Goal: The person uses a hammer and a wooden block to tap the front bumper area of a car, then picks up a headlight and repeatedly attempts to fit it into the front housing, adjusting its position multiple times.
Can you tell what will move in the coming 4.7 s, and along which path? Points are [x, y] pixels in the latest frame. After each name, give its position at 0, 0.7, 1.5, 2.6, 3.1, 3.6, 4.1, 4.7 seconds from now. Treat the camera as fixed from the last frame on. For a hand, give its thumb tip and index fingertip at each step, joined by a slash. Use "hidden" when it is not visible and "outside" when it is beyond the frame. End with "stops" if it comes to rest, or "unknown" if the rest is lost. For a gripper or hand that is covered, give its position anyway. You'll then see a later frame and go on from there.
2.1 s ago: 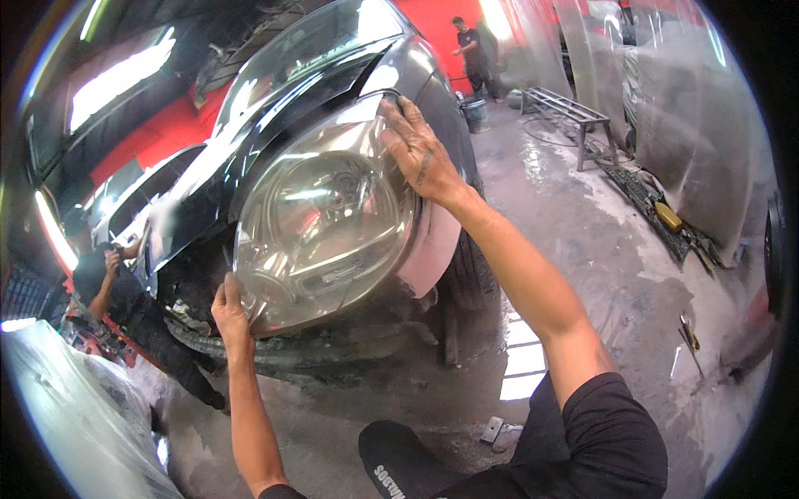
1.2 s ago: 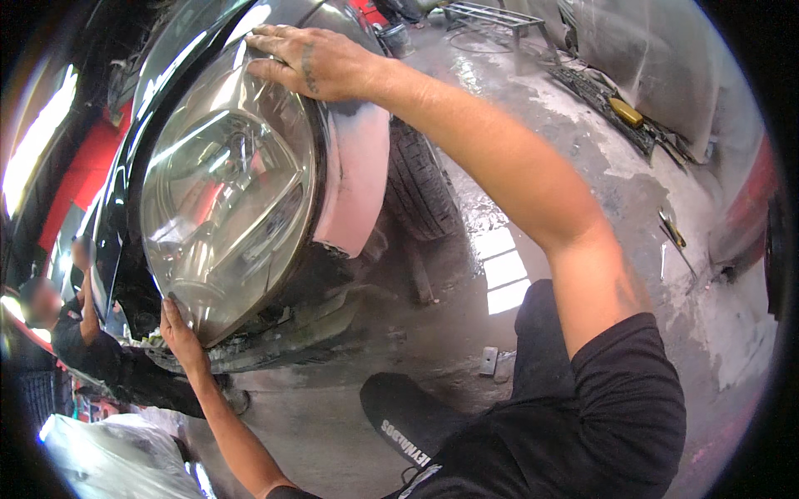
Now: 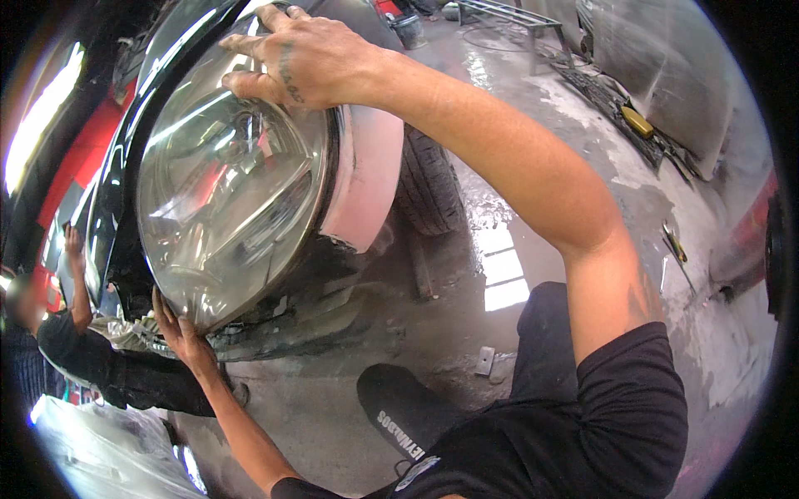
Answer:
car headlight assembly: [232, 187] [234, 192] [241, 175] [213, 178] [206, 178] [218, 174] [236, 173] [247, 170]
left hand: [178, 315]/[154, 289] [179, 297]/[162, 283] [183, 296]/[159, 279] [166, 306]/[148, 290] [164, 309]/[149, 292] [170, 302]/[152, 286] [172, 298]/[157, 279] [176, 292]/[161, 272]
right hand: [231, 90]/[232, 41] [249, 71]/[261, 13] [353, 45]/[337, 13] [379, 148]/[351, 105] [378, 150]/[348, 110] [367, 121]/[338, 82] [339, 60]/[310, 40] [395, 126]/[346, 105]

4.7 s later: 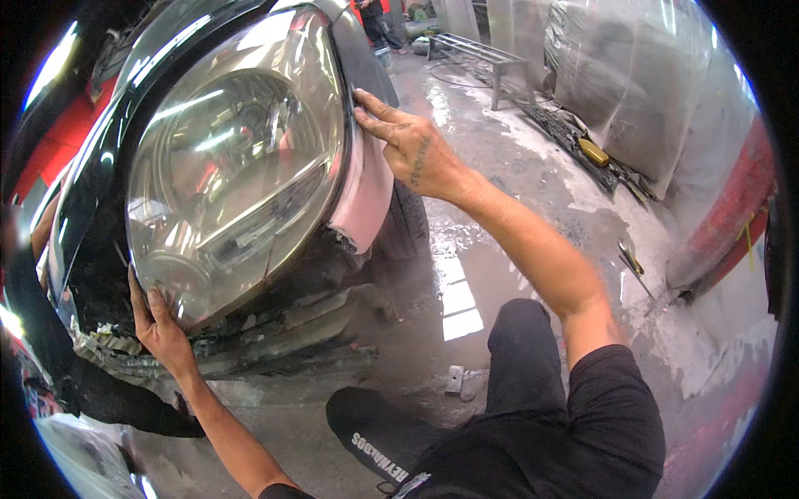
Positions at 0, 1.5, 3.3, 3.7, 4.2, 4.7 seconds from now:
left hand: [149, 290]/[134, 268] [148, 289]/[136, 269] [148, 285]/[143, 270] [149, 280]/[147, 267] [143, 272]/[148, 263] [144, 269]/[147, 257]
right hand: [395, 138]/[354, 113] [370, 75]/[360, 49] [388, 151]/[360, 122] [381, 186]/[360, 148] [326, 251]/[346, 165] [319, 246]/[344, 163]

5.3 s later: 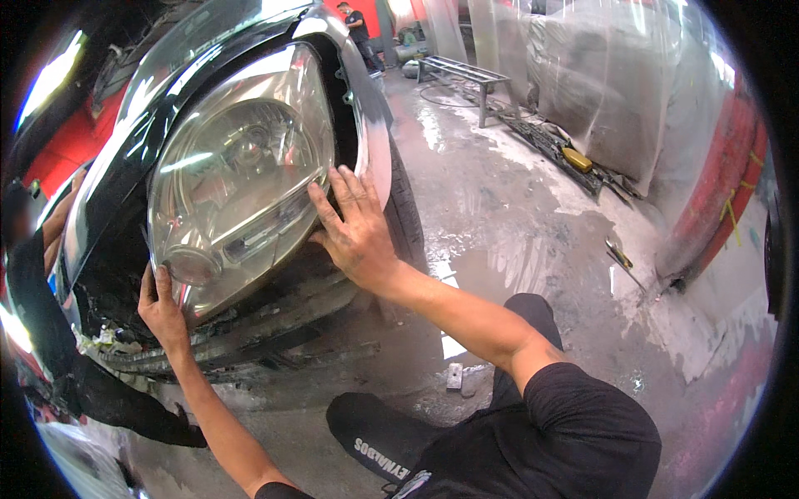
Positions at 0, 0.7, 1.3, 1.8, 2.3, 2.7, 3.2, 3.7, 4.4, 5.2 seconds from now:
car headlight assembly: [242, 181] [241, 181] [240, 191] [239, 208] [243, 204] [229, 204] [237, 224] [383, 219] [583, 257] [584, 290]
left hand: [158, 267]/[156, 258] [165, 267]/[161, 257] [158, 285]/[154, 274] [154, 320]/[148, 304] [156, 316]/[150, 300] [134, 310]/[140, 294] [124, 352]/[120, 332] [277, 339]/[215, 314] [570, 291]/[548, 253] [584, 309]/[561, 283]
right hand: [314, 240]/[314, 182] [311, 247]/[336, 186] [300, 266]/[344, 206] [298, 308]/[341, 236] [312, 304]/[350, 229] [305, 323]/[338, 238] [323, 387]/[354, 292] [493, 314]/[497, 242] [620, 269]/[609, 267] [610, 296]/[604, 302]

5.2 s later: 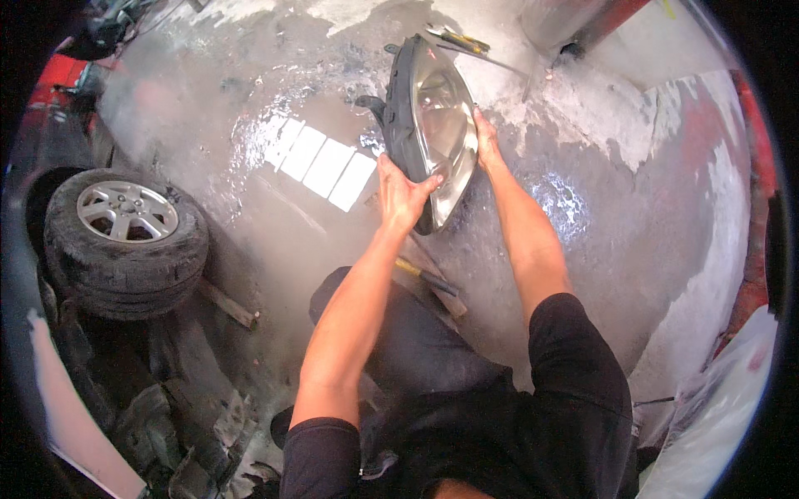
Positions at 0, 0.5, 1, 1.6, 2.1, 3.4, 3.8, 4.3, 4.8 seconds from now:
yellow-handled hammer: [415, 271] [415, 271] [415, 271] [397, 242] [187, 269] [109, 329] [126, 303] [90, 317] [70, 339]
long wooden block: [426, 264] [426, 264] [426, 264] [376, 228] [199, 276] [89, 405] [91, 409] [98, 406] [89, 397]
left hand: [439, 178]/[381, 154] [427, 179]/[385, 144] [284, 265]/[275, 252] [363, 316]/[366, 311] [329, 353]/[271, 311] [195, 437]/[170, 421] [189, 441]/[172, 430] [187, 436]/[176, 427] [169, 402]/[166, 397]
right hand: [474, 109]/[469, 112] [465, 104]/[476, 93] [437, 205]/[436, 181] [424, 272]/[415, 237] [242, 322]/[230, 253] [153, 351]/[143, 321] [153, 321]/[145, 303] [128, 335]/[110, 315] [106, 342]/[74, 325]

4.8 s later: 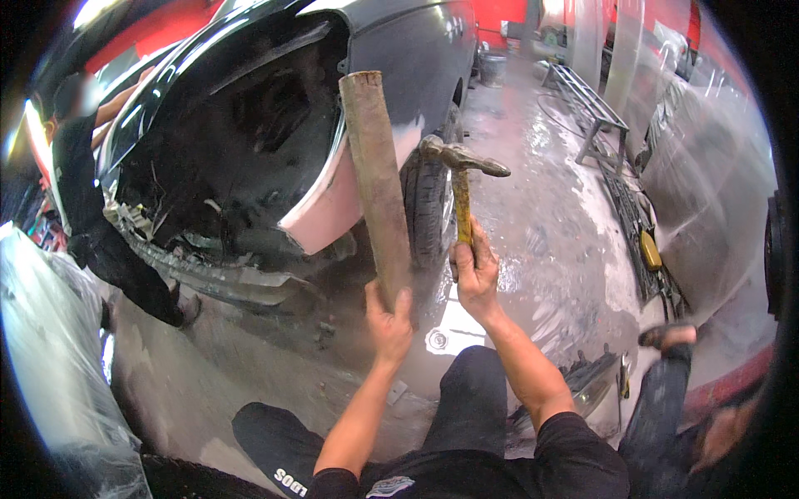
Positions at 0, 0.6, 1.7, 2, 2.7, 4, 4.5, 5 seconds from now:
yellow-handled hammer: [462, 206] [467, 178] [438, 180] [440, 179] [495, 170] [513, 214] [485, 159] [531, 161]
long wooden block: [380, 190] [401, 184] [405, 197] [406, 199] [429, 194] [409, 179] [435, 187] [408, 169]
left hand: [403, 288]/[391, 277] [435, 275]/[431, 267] [438, 289]/[435, 278] [440, 288]/[439, 278] [451, 296]/[445, 284] [439, 271]/[434, 261] [456, 283]/[450, 273] [439, 263]/[434, 254]
right hand: [463, 244]/[469, 211] [470, 218]/[479, 174] [459, 226]/[456, 179] [467, 228]/[473, 179] [497, 227]/[511, 180] [517, 220]/[502, 193] [496, 206]/[505, 159] [510, 217]/[536, 166]

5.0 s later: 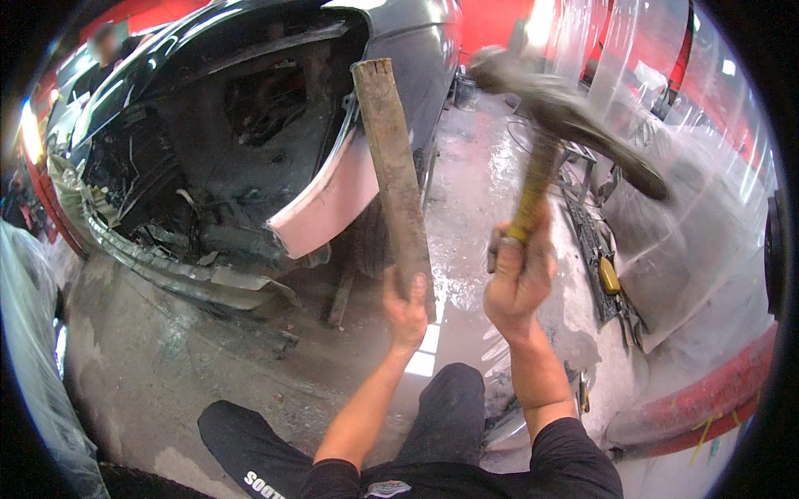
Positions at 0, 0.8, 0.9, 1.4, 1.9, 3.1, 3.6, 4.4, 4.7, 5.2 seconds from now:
yellow-handled hammer: [537, 185] [450, 213] [435, 218] [425, 220] [473, 204] [430, 197] [456, 204] [450, 226] [474, 265] [576, 399]
long wooden block: [396, 181] [386, 236] [383, 238] [388, 239] [387, 236] [360, 205] [379, 219] [348, 226] [423, 272] [559, 396]
left hand: [418, 276]/[411, 267] [422, 329]/[412, 316] [421, 328]/[412, 317] [431, 328]/[424, 320] [434, 329]/[427, 319] [375, 303]/[364, 296] [382, 315]/[366, 301] [367, 321]/[352, 309] [418, 362]/[401, 346] [472, 411]/[475, 389]
right hand: [504, 235]/[536, 190] [460, 257]/[468, 211] [453, 264]/[458, 218] [453, 273]/[456, 223] [473, 261]/[483, 210] [436, 244]/[452, 199] [445, 243]/[465, 204] [425, 258]/[442, 214] [448, 300]/[456, 281] [551, 401]/[566, 400]

